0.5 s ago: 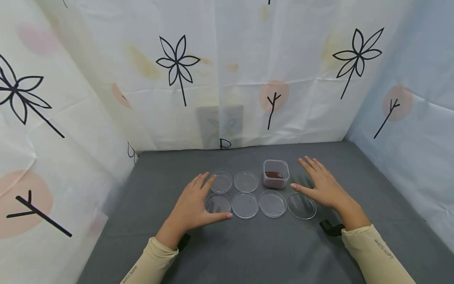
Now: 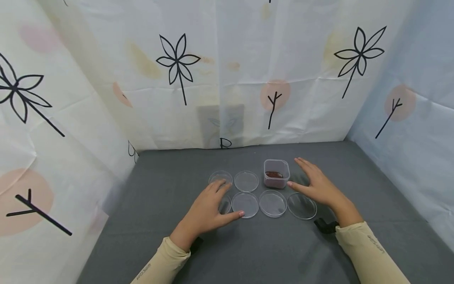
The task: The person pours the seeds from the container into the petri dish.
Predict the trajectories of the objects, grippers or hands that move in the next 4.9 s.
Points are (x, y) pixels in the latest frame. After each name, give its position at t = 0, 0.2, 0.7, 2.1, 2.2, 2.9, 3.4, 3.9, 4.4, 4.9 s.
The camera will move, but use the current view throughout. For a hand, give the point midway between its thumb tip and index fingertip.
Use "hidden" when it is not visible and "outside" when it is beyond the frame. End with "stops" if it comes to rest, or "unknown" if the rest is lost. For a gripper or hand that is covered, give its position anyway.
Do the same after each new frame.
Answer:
clear square plastic seed container: (277, 174) (277, 174) (277, 174) (277, 172) (277, 173) (288, 170) (289, 179) (284, 182) stops
left hand: (236, 200) (241, 199) (257, 202) (272, 201) stops
right hand: (291, 172) (289, 171) (282, 170) (280, 170) (280, 170) (292, 171) (293, 180) (288, 184) (285, 185) (284, 185)

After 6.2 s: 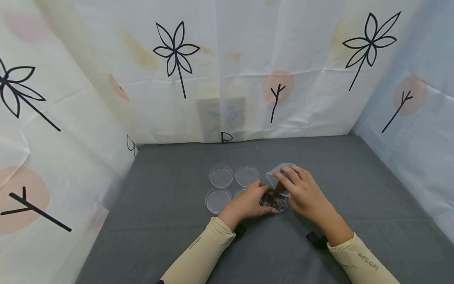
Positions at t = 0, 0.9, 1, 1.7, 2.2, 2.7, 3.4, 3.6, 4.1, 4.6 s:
clear square plastic seed container: (282, 179) (285, 163) (284, 163) (280, 167) stops
right hand: (284, 183) (289, 163) (287, 163) (285, 164) (296, 165) (304, 186) (306, 204) (306, 205) (307, 206) (307, 194)

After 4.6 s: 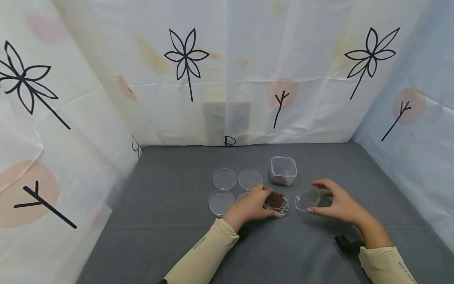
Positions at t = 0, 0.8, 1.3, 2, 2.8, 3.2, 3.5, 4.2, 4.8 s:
clear round petri dish lid: (308, 199) (308, 194) (301, 201) (292, 201) (284, 202) (282, 202) stops
right hand: (310, 197) (305, 193) (297, 201) (290, 205) (282, 207) (280, 207) stops

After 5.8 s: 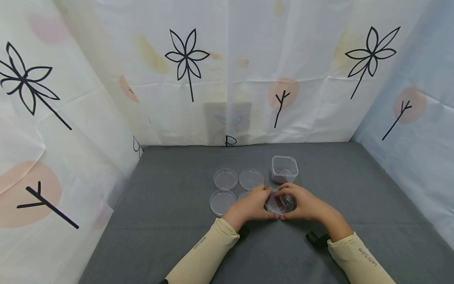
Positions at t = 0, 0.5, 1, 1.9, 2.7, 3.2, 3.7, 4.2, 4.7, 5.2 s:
left hand: (276, 205) (276, 205) (276, 205) (275, 206) (275, 200) (263, 196) (240, 196) (227, 197) (225, 200) (223, 204)
right hand: (277, 209) (277, 209) (277, 209) (277, 209) (276, 206) (276, 209) (277, 209) (276, 210) (275, 209) (282, 179)

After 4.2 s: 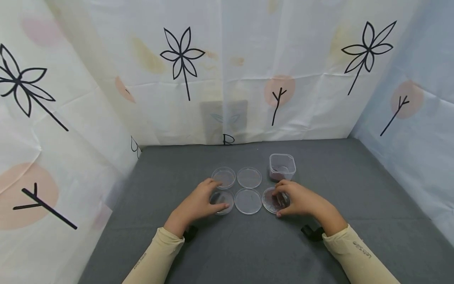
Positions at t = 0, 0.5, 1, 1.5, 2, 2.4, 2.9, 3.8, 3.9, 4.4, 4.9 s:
clear square plastic seed container: (282, 167) (282, 167) (282, 167) (282, 167) (281, 167) (282, 168) (281, 165) (261, 165) (258, 167) (246, 175) (235, 183)
right hand: (273, 207) (273, 206) (279, 176) (283, 165) (285, 165) (286, 166) (286, 163) (265, 166) (263, 167) (248, 175) (237, 184)

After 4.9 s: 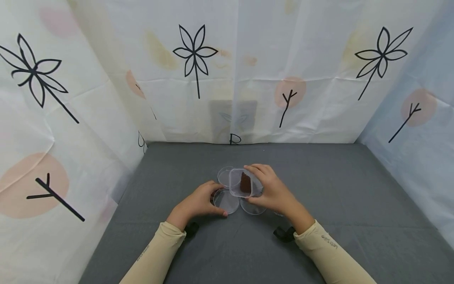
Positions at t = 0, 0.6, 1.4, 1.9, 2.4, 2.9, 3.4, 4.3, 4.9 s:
clear square plastic seed container: (243, 183) (237, 185) (235, 187) (235, 187) (235, 187) (238, 185) (267, 166) (289, 168) (289, 170)
right hand: (245, 184) (237, 188) (234, 190) (233, 191) (233, 191) (236, 188) (270, 166) (294, 166) (294, 168)

